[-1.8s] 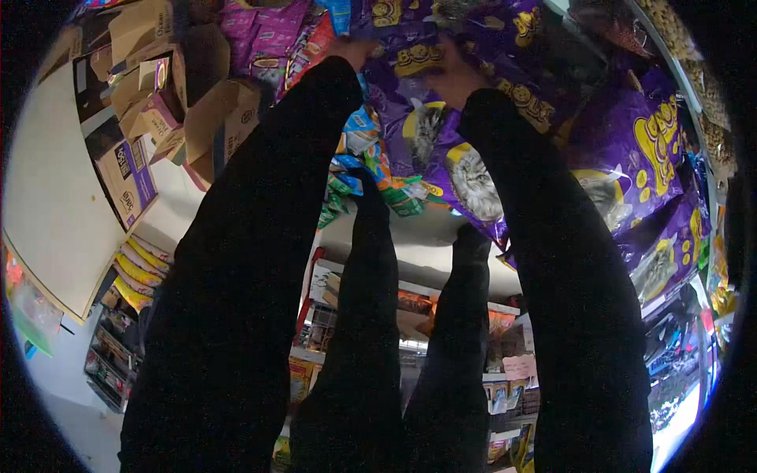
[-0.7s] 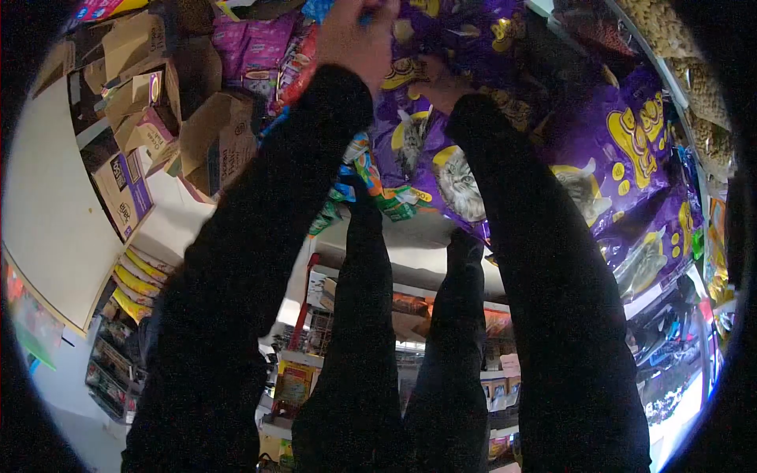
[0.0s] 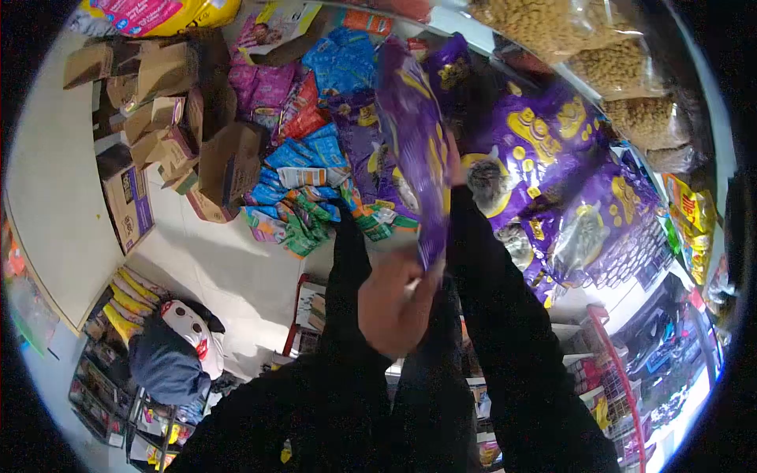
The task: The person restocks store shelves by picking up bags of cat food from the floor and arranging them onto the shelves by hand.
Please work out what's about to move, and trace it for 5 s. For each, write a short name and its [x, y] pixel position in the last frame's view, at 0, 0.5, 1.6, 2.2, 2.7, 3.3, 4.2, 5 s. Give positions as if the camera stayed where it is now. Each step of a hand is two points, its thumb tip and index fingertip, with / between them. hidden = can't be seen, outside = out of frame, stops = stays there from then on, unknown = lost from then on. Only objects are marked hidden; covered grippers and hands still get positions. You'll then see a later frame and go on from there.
purple Bolt cat food bag: [416, 148] [493, 350] hidden hidden hidden hidden hidden hidden
left hand: [431, 268]/[420, 263] outside/[456, 421] unknown
right hand: [438, 131]/[422, 122] [514, 315]/[513, 277] unknown

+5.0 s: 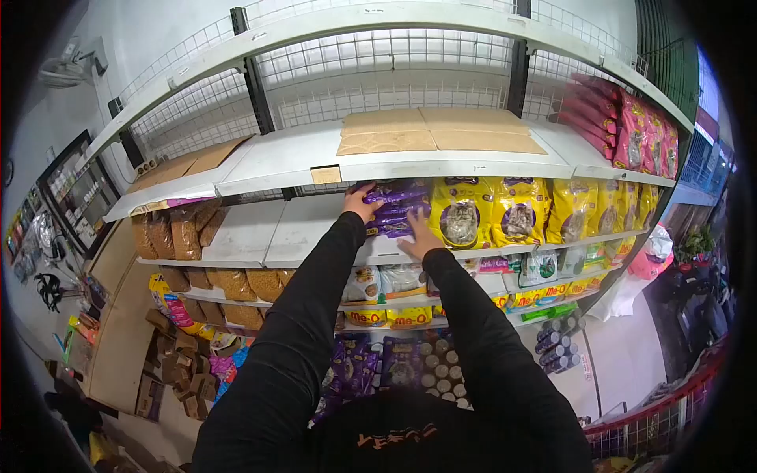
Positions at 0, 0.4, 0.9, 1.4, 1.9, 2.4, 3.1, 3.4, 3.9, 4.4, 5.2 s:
left hand: [381, 202]/[372, 186] [389, 186]/[376, 175] [394, 180]/[380, 168] [389, 198]/[379, 174] [351, 234]/[347, 221] [349, 266]/[352, 264] [265, 367]/[271, 367] [257, 388]/[262, 387] [239, 411]/[243, 408] [198, 378]/[202, 378] [217, 378]/[222, 381]
right hand: [401, 237]/[413, 210] [398, 254]/[403, 240] [397, 255]/[403, 241] unknown

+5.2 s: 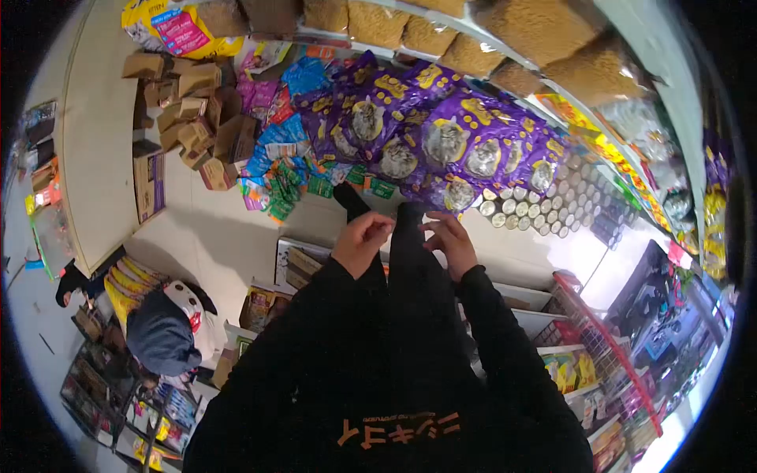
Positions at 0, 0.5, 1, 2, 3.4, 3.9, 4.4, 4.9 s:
purple Bolt cat food bag: [319, 122] [319, 122] [320, 120] [335, 100] [624, 371] [634, 373] [667, 342] [701, 326]
left hand: [387, 227]/[391, 225] [340, 172]/[344, 170] [320, 139]/[314, 139] [327, 128]/[318, 130] [556, 382]/[570, 329] [583, 402]/[612, 358] [621, 371]/[652, 340] [671, 349]/[692, 324]
right hand: [436, 225]/[429, 218] [371, 146]/[370, 131] unknown

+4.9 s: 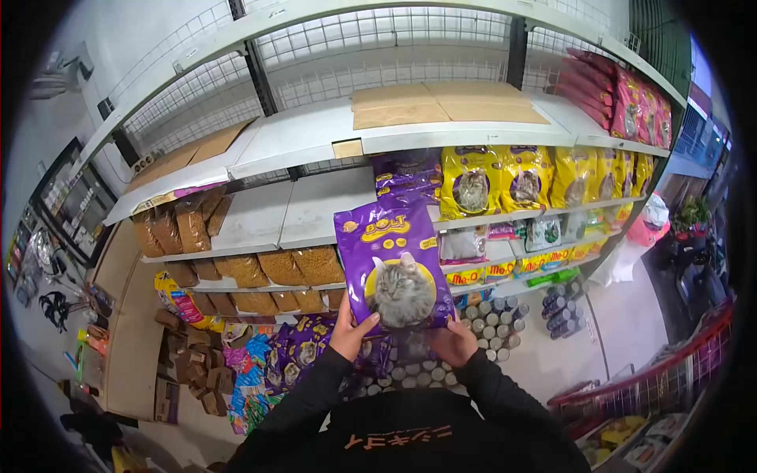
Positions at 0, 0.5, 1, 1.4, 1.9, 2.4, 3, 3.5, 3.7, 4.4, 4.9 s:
purple Bolt cat food bag: [394, 266] [436, 238] [428, 234] [413, 196] [411, 176] [407, 173] [409, 176] [408, 176] [408, 177] [408, 176] [404, 168]
left hand: [378, 318]/[359, 284] [422, 288]/[406, 249] [408, 268]/[390, 235] [394, 217]/[374, 177] [393, 170]/[388, 162] [374, 135]/[373, 129] [363, 132]/[369, 125] [351, 130]/[359, 124] [345, 134]/[355, 127] [340, 133]/[354, 127] [337, 264]/[339, 259]
right hand: [450, 321]/[436, 294] [470, 282]/[444, 270] [455, 270]/[436, 260] [437, 227]/[434, 220] [438, 156]/[440, 151] [414, 195]/[422, 178] [405, 221]/[412, 208] stops

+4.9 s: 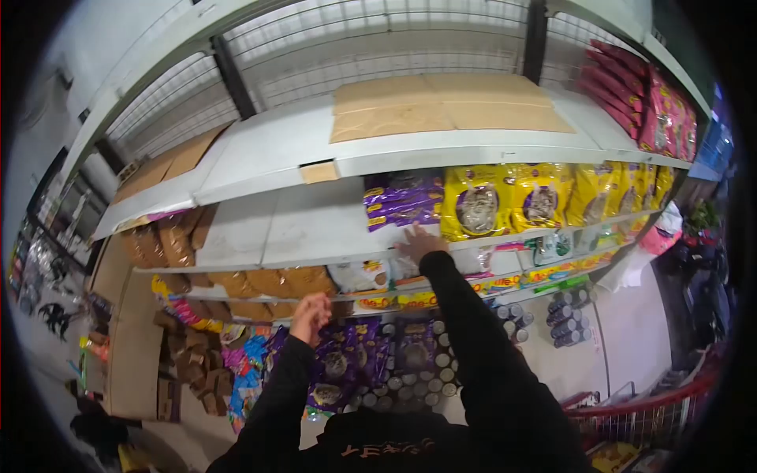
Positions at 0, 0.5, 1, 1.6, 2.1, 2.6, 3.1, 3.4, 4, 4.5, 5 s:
purple Bolt cat food bag: [329, 394] [329, 394] [329, 394] [329, 394] [329, 394] [329, 391] [328, 391] [323, 389] [268, 375] [227, 390] [301, 427]
left hand: [317, 300]/[320, 293] [264, 366]/[266, 358] [230, 373]/[232, 370] [251, 396]/[254, 395] [289, 390]/[292, 385] [313, 377]/[310, 364] [314, 377]/[311, 363] [310, 377]/[308, 363] [254, 378]/[263, 375] [230, 380]/[233, 362] [288, 411]/[286, 381]
right hand: [398, 246]/[408, 228] [368, 306]/[363, 302] [299, 370]/[300, 369] [297, 398]/[299, 396] [313, 379]/[313, 378] [316, 368]/[327, 368] [314, 365]/[328, 367] [316, 365]/[327, 368] [271, 389]/[268, 379] [258, 397]/[269, 378] [357, 415]/[359, 394]

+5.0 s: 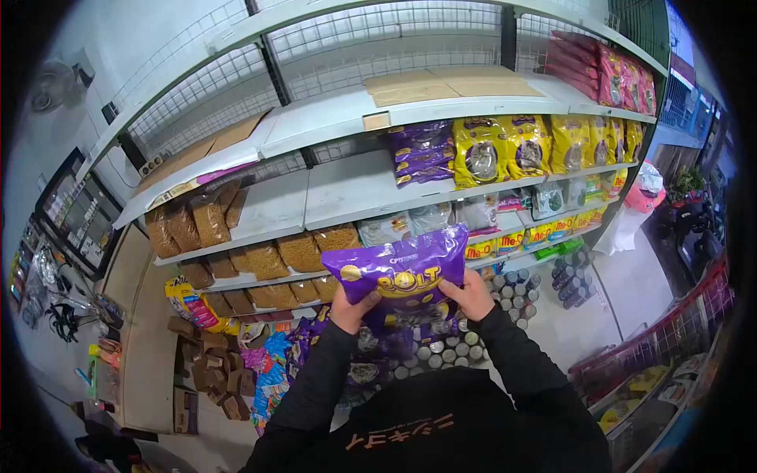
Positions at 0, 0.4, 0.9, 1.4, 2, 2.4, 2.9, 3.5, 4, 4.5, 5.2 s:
purple Bolt cat food bag: [400, 287] [479, 257] [466, 221] [440, 168] [449, 148] [440, 151] [444, 147] [455, 139] [451, 140] [446, 142] [485, 129]
left hand: [377, 292]/[369, 270] [431, 255]/[425, 241] [429, 209]/[419, 197] [416, 171]/[395, 146] [422, 156]/[412, 135] [409, 161]/[394, 160] [422, 173]/[401, 164] [442, 162]/[440, 138] [440, 161]/[437, 131] [420, 167]/[388, 154] [516, 128]/[507, 117]
right hand: [437, 284]/[434, 269] [485, 265]/[481, 247] [471, 263]/[469, 253] [448, 187]/[449, 184] [442, 207]/[449, 176] [444, 208]/[450, 183] [454, 204]/[453, 182] [455, 208]/[451, 182] [456, 211]/[449, 185] [454, 214]/[448, 186] [453, 216]/[446, 186]

